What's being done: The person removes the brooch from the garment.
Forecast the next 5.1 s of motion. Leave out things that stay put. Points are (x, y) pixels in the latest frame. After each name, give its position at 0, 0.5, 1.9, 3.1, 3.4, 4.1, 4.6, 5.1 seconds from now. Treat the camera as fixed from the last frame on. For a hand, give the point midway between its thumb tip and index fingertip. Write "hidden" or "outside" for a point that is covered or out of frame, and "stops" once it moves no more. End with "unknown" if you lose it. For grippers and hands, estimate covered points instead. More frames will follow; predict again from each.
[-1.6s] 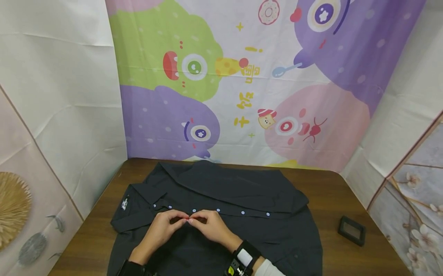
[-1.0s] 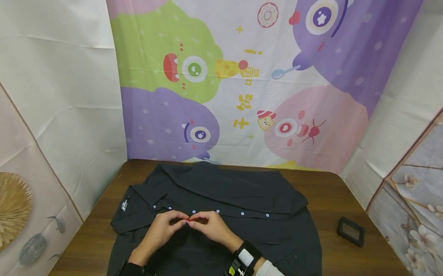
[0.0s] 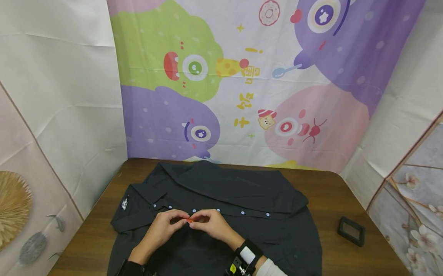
round red and yellow brooch: (191, 221) (192, 220) (194, 219) (196, 217) (196, 217) stops

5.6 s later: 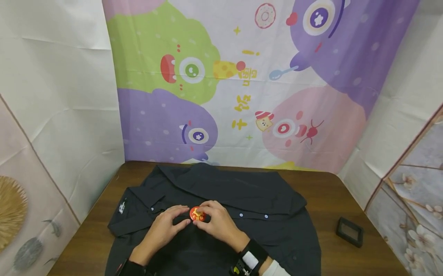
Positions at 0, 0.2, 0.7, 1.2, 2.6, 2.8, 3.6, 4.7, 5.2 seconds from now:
round red and yellow brooch: (197, 214) (198, 213) (201, 211) (204, 212) (214, 210) (214, 209) (225, 207) (234, 205) (239, 203)
left hand: (190, 210) (188, 210) (189, 211) (187, 210) (183, 209) (183, 209) (183, 214) (180, 227) (179, 228)
right hand: (195, 214) (195, 212) (197, 210) (200, 210) (210, 209) (211, 208) (219, 206) (229, 204) (233, 203)

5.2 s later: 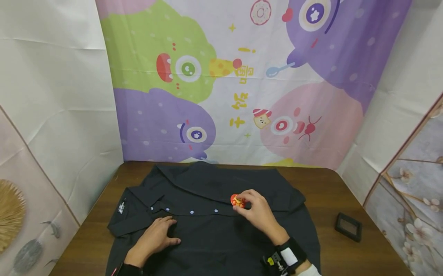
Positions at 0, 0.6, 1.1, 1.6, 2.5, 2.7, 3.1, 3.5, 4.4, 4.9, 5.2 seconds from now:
round red and yellow brooch: (238, 201) (244, 200) (249, 200) (257, 200) (271, 199) (274, 198) (278, 198) (286, 197) (308, 202) (316, 204) (322, 205)
right hand: (232, 201) (237, 200) (243, 199) (250, 199) (263, 197) (266, 196) (270, 196) (278, 194) (298, 199) (306, 201) (311, 203)

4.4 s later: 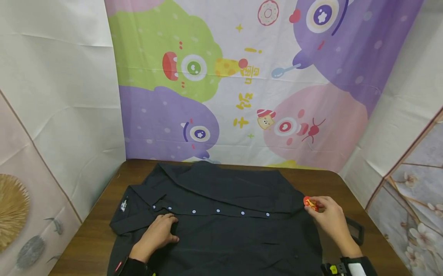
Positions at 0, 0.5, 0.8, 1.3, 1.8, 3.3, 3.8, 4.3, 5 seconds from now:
round red and yellow brooch: (311, 204) (319, 206) (325, 207) (336, 212) (345, 218) (351, 227) stops
right hand: (301, 201) (309, 203) (314, 205) (325, 208) (334, 214) (341, 222) (339, 224) (342, 223) (343, 225)

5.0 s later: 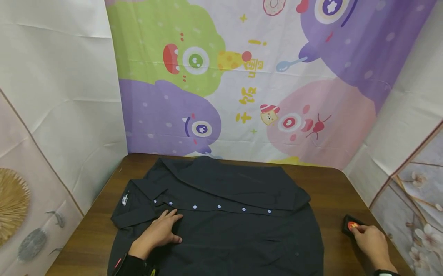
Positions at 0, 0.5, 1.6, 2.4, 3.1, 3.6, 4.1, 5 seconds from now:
right hand: (345, 224) (345, 222) (343, 216) (338, 214) (336, 209) (331, 204) (327, 199) (317, 191)

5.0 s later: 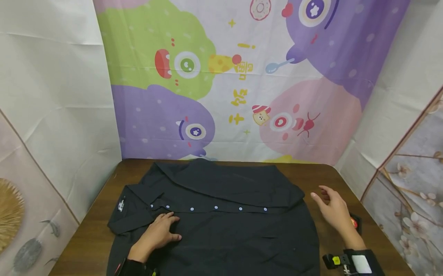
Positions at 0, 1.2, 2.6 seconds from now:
right hand: (309, 187) (295, 181) (280, 179)

